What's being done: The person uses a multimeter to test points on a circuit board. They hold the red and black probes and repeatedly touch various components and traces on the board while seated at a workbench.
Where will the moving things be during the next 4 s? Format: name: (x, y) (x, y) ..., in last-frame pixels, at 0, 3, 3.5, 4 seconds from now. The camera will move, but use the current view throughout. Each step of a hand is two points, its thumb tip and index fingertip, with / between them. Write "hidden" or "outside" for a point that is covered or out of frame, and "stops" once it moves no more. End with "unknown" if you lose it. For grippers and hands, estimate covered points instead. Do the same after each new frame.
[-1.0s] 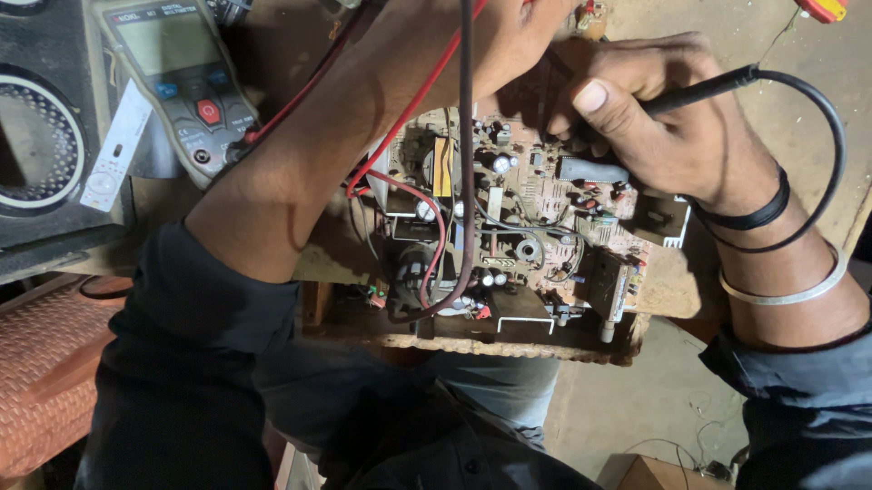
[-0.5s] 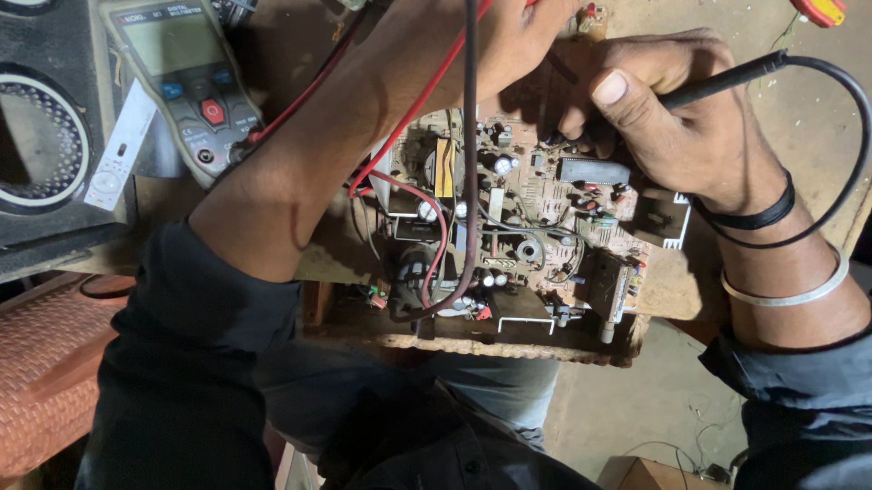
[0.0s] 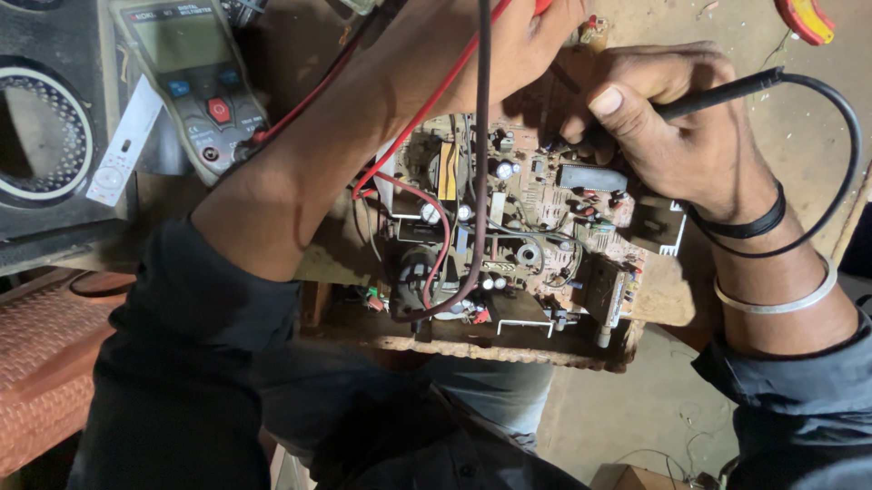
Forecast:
right hand: (596, 92)/(591, 132) (598, 100)/(594, 144) (597, 99)/(590, 148) (589, 103)/(585, 150)

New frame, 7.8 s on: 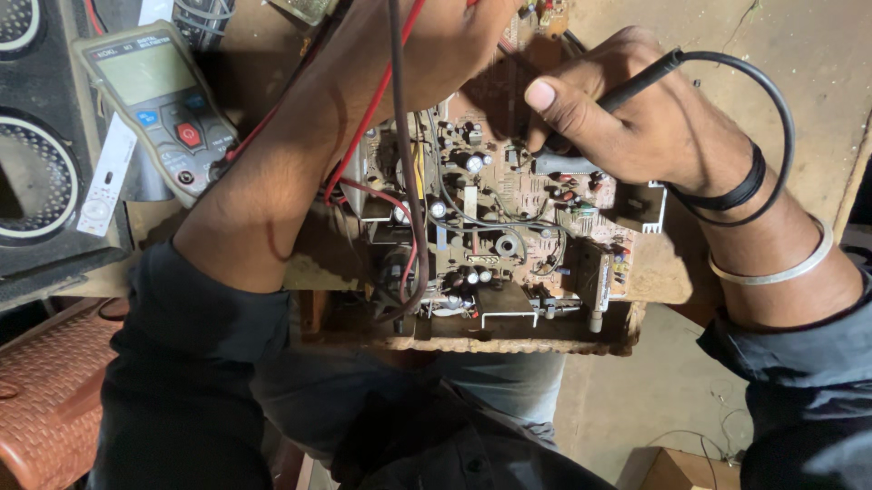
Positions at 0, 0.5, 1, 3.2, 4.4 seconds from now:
black multimeter probe: (613, 99) (606, 104) (609, 104) (598, 111) (606, 120)
right hand: (531, 100)/(547, 140) (525, 103)/(539, 144) (525, 103)/(540, 144) (515, 114)/(530, 147) (528, 121)/(585, 142)

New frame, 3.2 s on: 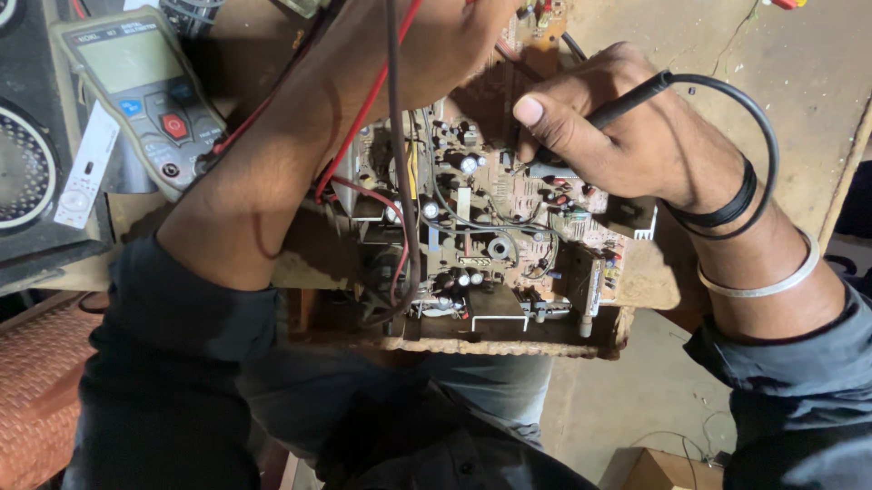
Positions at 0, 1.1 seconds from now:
right hand: (521, 115)/(534, 148) (533, 123)/(589, 145)

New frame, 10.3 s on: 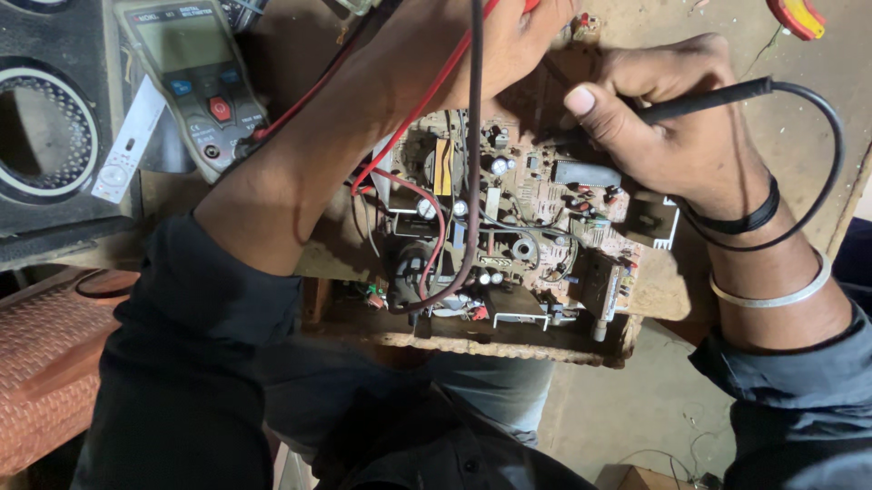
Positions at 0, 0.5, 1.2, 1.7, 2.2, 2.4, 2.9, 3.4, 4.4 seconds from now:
black multimeter probe: (659, 112) (624, 125) (684, 109) (579, 156) (583, 164) (576, 168) (584, 162) (596, 165) (819, 51)
red multimeter probe: hidden hidden (532, 4) outside outside (529, 5) (533, 7) (537, 7) outside
right hand: (573, 97)/(628, 125) (540, 131)/(564, 129) (577, 135)/(600, 117) (558, 185)/(560, 163) (560, 185)/(563, 167) (561, 189)/(560, 171) (546, 182)/(572, 166) (554, 182)/(588, 171) (686, 5)/(685, 22)

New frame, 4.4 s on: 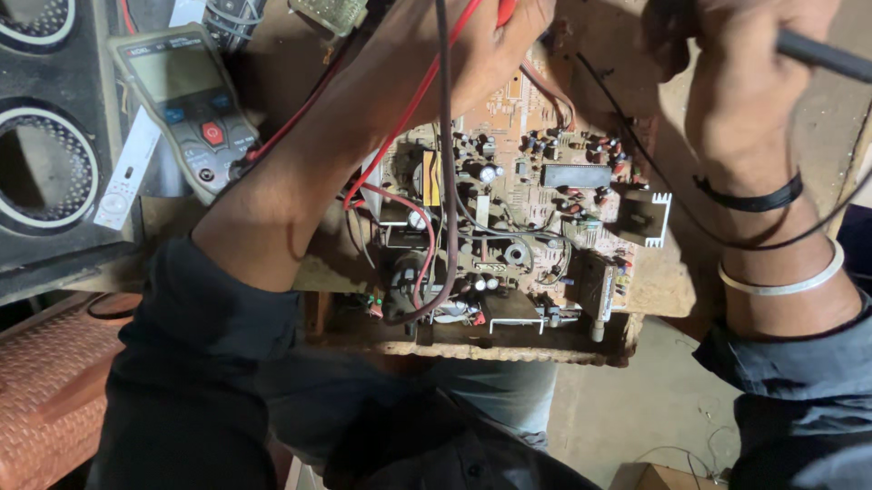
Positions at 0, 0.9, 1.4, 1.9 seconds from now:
black multimeter probe: (797, 48) (610, 68) (620, 65) (613, 69)
left hand: (531, 5)/(517, 19) (534, 8)/(524, 11) (536, 4)/(527, 5) outside
right hand: (662, 9)/(663, 25) (559, 117)/(563, 108) (552, 116)/(561, 110) (539, 129)/(550, 126)

